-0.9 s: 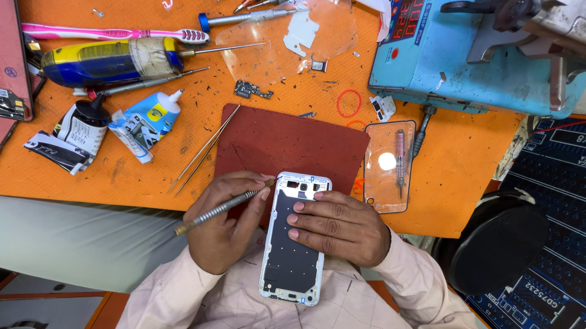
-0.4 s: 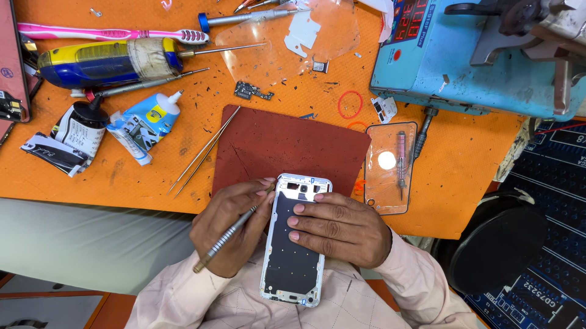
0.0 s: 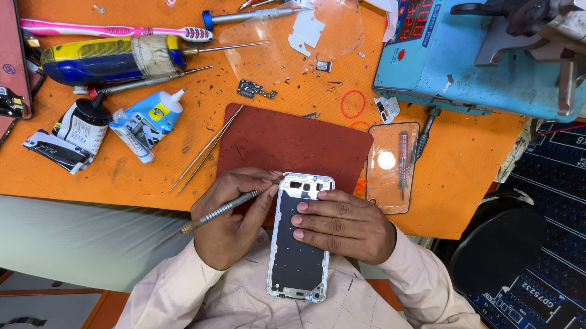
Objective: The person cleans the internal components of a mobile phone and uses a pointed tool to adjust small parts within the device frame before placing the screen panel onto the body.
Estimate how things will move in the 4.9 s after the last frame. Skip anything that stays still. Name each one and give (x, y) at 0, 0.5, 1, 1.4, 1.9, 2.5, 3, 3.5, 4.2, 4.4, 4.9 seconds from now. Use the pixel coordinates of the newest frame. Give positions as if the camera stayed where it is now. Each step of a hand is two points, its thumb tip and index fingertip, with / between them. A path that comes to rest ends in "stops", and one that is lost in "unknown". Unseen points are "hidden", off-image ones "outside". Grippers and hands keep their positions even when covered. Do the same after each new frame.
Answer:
white phone body frame: (301, 237) (300, 236) (302, 235) (301, 236) (301, 235) (300, 235) (298, 234) (306, 238) (365, 256) (355, 250) (357, 247)
pointed metal tool with ribbed grip: (229, 206) (227, 205) (224, 203) (224, 205) (220, 192) (229, 199) (212, 192) (242, 218) (282, 179) (286, 189) (286, 189)
left hand: (272, 191)/(263, 186) (267, 189)/(258, 181) (268, 189)/(260, 183) (267, 189)/(260, 184) (265, 186)/(256, 178) (269, 186)/(261, 179) (264, 183)/(255, 178) (252, 198)/(246, 200) (271, 183)/(288, 143) (267, 197)/(274, 178) (293, 196)/(267, 206)
right hand: (316, 238)/(296, 231) (317, 236)/(295, 229) (316, 236)/(295, 229) (316, 236)/(295, 229) (317, 235)/(295, 227) (316, 237)/(295, 228) (313, 238)/(293, 225) (318, 240)/(302, 231) (373, 259)/(364, 256) (368, 250)/(358, 246) (369, 246)/(359, 238)

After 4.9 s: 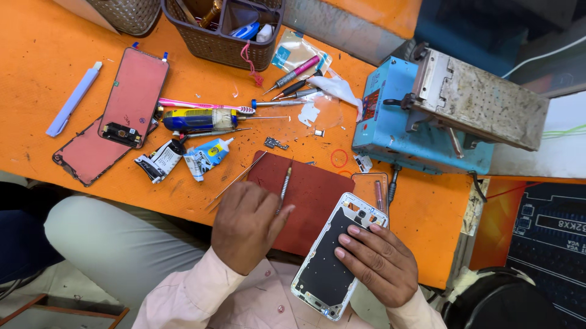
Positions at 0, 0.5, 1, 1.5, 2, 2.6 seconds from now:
white phone body frame: (339, 256) (344, 255) (340, 252) (340, 251) (343, 235) (305, 216)
pointed metal tool with ribbed grip: (285, 186) (263, 184) (256, 177) (249, 169) (241, 161) hidden
white cleaning cloth: (337, 90) (337, 90) (337, 90) (337, 79) (270, 80) (257, 164)
left hand: (292, 212)/(273, 215) (263, 200)/(258, 191) (256, 162)/(251, 151) (324, 67)/(323, 67) (262, 74)/(243, 81) (248, 165)/(250, 145)
right hand: (348, 257)/(339, 246) (354, 257)/(344, 245) (353, 255)/(341, 241) (352, 254)/(343, 241) (369, 234)/(358, 221) (317, 217)/(305, 197)

